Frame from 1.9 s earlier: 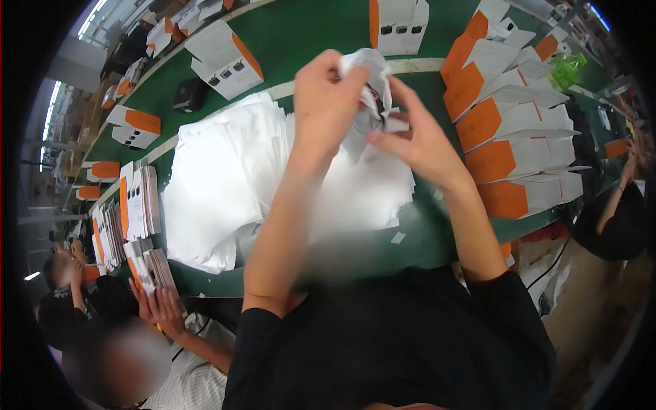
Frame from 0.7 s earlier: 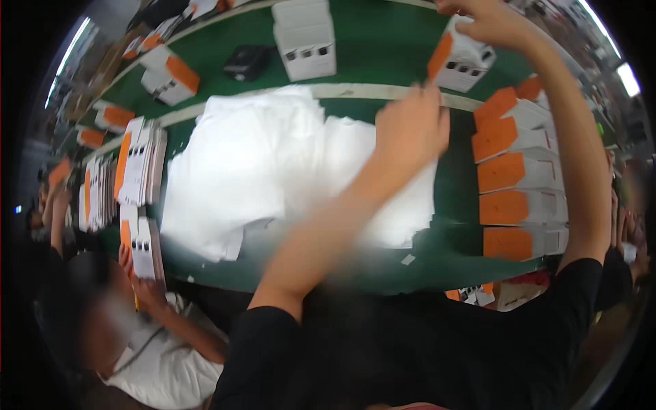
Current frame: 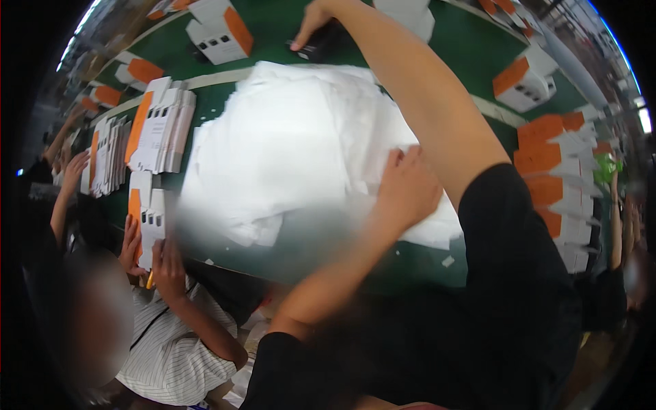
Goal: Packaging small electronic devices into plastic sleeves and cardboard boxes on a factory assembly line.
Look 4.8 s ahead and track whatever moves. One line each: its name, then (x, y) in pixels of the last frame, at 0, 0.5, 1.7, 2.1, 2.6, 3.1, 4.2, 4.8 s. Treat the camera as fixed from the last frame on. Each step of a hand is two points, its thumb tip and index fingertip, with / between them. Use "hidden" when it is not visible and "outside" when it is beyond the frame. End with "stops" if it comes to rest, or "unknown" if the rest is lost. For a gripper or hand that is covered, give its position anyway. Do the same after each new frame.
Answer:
black portable speaker: (320, 43) (327, 3) (476, 147) (485, 131) (441, 146) (440, 145) hidden hidden
white plastic sleeve: hidden (427, 147) (453, 133) (462, 156) (430, 170) (427, 172) (542, 97) (498, 39)
white and orange cardboard box: (407, 16) (407, 16) (407, 16) (407, 16) (407, 16) (407, 16) (407, 16) (482, 74)
left hand: (436, 181)/(434, 171) (438, 161)/(436, 156) (471, 170)/(469, 167) (464, 114)/(468, 124) (423, 130)/(426, 140) (415, 129)/(419, 139) (485, 41)/(465, 37) (472, 49)/(466, 44)
right hand: (299, 50)/(317, 46) (353, 2)/outside (498, 139)/(479, 131) (502, 142)/(478, 137) (476, 136)/(462, 140) (487, 134)/(484, 155) (528, 105)/(530, 95) (509, 55)/(513, 39)

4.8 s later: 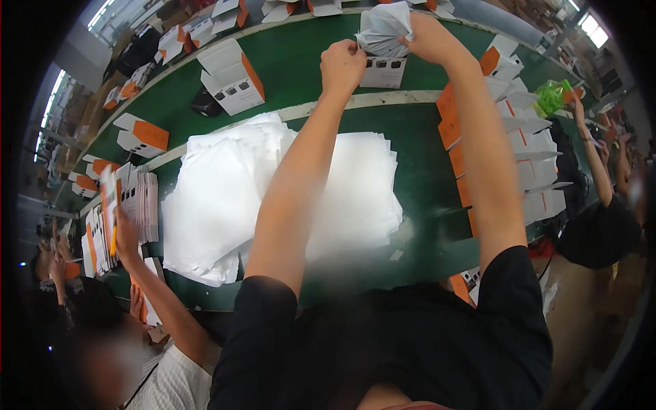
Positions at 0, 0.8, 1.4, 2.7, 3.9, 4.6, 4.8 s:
white plastic sleeve: (385, 29) (403, 54) (413, 44) hidden hidden hidden hidden
white and orange cardboard box: (382, 68) (400, 59) (406, 55) (463, 61) stops
black portable speaker: (206, 102) (206, 102) (206, 102) (254, 85) (405, 150) (403, 145) (393, 143)
white plastic sleeve: hidden hidden hidden (315, 137) (352, 131) (389, 160) (369, 172)
right hand: (401, 37)/(399, 21) (395, 81)/(399, 62) (412, 50)/(411, 33) (264, 86)/(268, 74) (420, 135)/(395, 137) (422, 132)/(410, 115) (432, 128)/(411, 124)

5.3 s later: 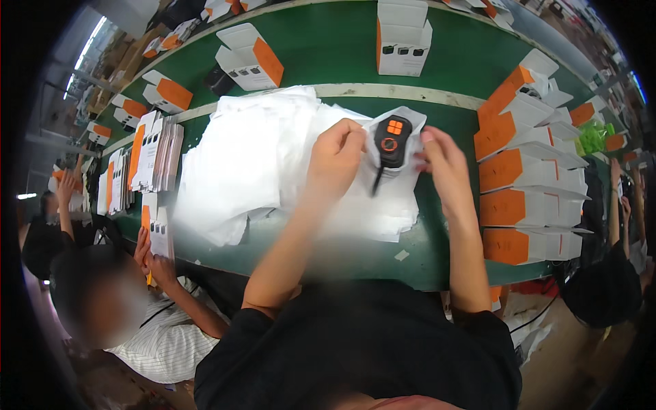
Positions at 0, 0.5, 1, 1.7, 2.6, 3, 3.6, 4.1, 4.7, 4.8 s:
black portable speaker: (392, 140) (380, 127) hidden hidden hidden hidden hidden hidden hidden hidden
white plastic sleeve: (395, 159) (399, 130) (489, 61) (426, 23) (483, 56) stops
white and orange cardboard box: (403, 43) (403, 43) (403, 43) (405, 63) (469, 64) stops
black portable speaker: (218, 81) (218, 81) (218, 81) (218, 81) (218, 81) (261, 77) (249, 62) (442, 123) (454, 128) (444, 134)
white plastic sleeve: hidden hidden hidden hidden hidden hidden hidden (375, 145) (373, 129) (379, 134)
left hand: (361, 131)/(364, 142) (367, 109)/(359, 131) (389, 6)/(370, 18) (388, 39)/(385, 42) (392, 172)/(379, 156) (373, 162)/(362, 147) (365, 156)/(361, 148) (394, 166)/(379, 158) (383, 149)/(379, 147) (388, 156)/(383, 153)
right hand: (428, 134)/(422, 132) (433, 120)/(424, 130) (454, 69)/(473, 55) (428, 36)/(433, 11) (328, 23)/(318, 12) (253, 89)/(267, 65) (252, 56)/(255, 21) (447, 123)/(450, 114) (476, 122)/(456, 117) (468, 126)/(449, 119)

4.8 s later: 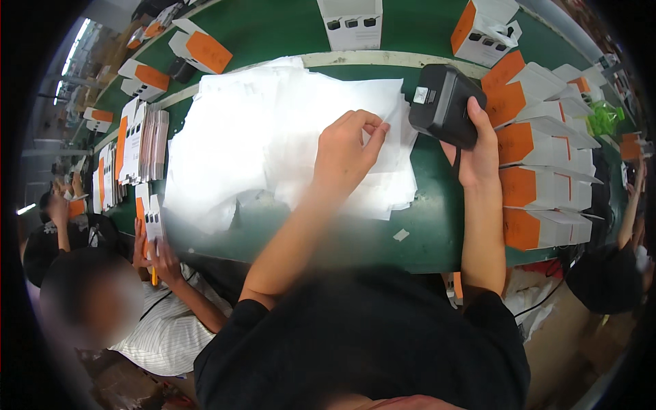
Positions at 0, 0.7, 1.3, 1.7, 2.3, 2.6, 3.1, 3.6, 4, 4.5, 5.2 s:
black portable speaker: (447, 106) (419, 123) (398, 137) (399, 134) (390, 119) (391, 67) (487, 118) hidden hidden hidden hidden
white plastic sleeve: (374, 105) (384, 112) (377, 82) (389, 85) (385, 77) (394, 72) (479, 76) outside (424, 3) (450, 2) (449, 2)
white and orange cardboard box: (352, 25) (352, 25) (352, 25) (352, 25) (352, 25) (352, 25) (352, 25) (446, 20) (419, 22) (426, 13) (436, 17)
left hand: (384, 129)/(378, 126) (397, 138)/(393, 132) (378, 112)/(370, 110) (394, 139)/(378, 138) (380, 113)/(369, 100) (375, 26)/(370, 36) (492, 77)/(471, 71) (426, 5)/outside outside (385, 140)/(374, 118) (376, 134)/(372, 133)
right hand: (474, 97)/(452, 89) (404, 118)/(418, 103) (417, 103)/(407, 100) (420, 97)/(413, 95) (417, 95)/(412, 91) (429, 72)/(425, 47) (413, 110)/(432, 82) (505, 4)/(523, 1) (430, 10)/outside (468, 23)/outside (461, 16)/outside

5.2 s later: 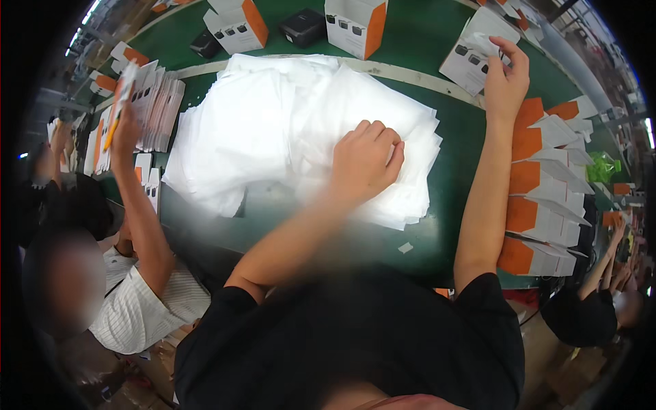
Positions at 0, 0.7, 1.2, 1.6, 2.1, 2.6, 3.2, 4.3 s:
white and orange cardboard box: (477, 55) (493, 68) stops
black portable speaker: (303, 28) (314, 37) (308, 27) (467, 127) (424, 160) (446, 134) (512, 12) hidden
white plastic sleeve: (369, 111) (343, 113) (362, 111) (366, 110) (389, 112) (438, 137) (475, 0) (457, 35)
white and orange cardboard box: (356, 27) (356, 27) (356, 27) (356, 27) (356, 27) (356, 27) (446, 45) (452, 47)
left hand: (399, 149)/(395, 147) (391, 150)/(385, 149) (389, 149)/(382, 150) (406, 149)/(390, 149) (396, 140)/(393, 138) (437, 128)/(432, 130) outside (449, 63)/(438, 27)
right hand: (494, 58)/(492, 40) (300, 10)/(311, 1) (308, 28)/outside (474, 132)/(479, 115) (448, 155)/(428, 144) (485, 162)/(486, 123) (476, 11)/outside (475, 52)/(466, 35)

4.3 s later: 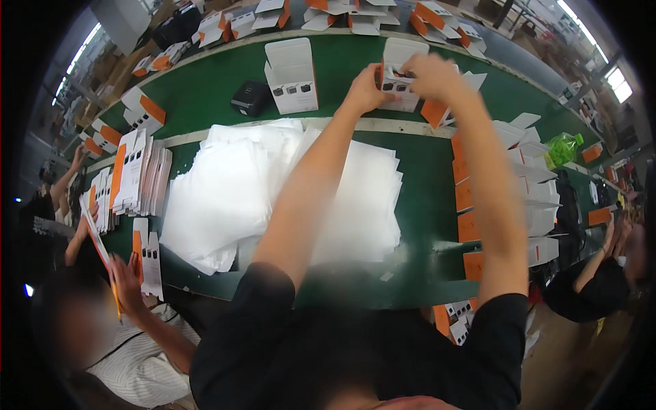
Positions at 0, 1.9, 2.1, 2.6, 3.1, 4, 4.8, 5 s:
white and orange cardboard box: (400, 84) (435, 86) stops
black portable speaker: (251, 98) (313, 100) (393, 132) (394, 183) (405, 178) (409, 58) (438, 79) hidden
white plastic sleeve: hidden (351, 172) (365, 173) (356, 179) (383, 163) (393, 57) (417, 69) (435, 61)
white and orange cardboard box: (291, 79) (291, 79) (291, 79) (291, 79) (291, 79) (386, 92) (398, 96) (395, 97)
left hand: (400, 99)/(386, 67) (378, 202)/(367, 193) (373, 194)/(365, 191) (353, 171)/(354, 172) (384, 170)/(382, 170) (361, 69)/(357, 70) (389, 73)/(381, 59) (394, 70)/(386, 55)
right hand: (420, 83)/(410, 70) (321, 93)/(327, 59) (398, 135)/(400, 111) (398, 179)/(388, 178) (410, 187)/(408, 152) (400, 71)/(399, 43) (430, 88)/(434, 59) (445, 77)/(463, 57)

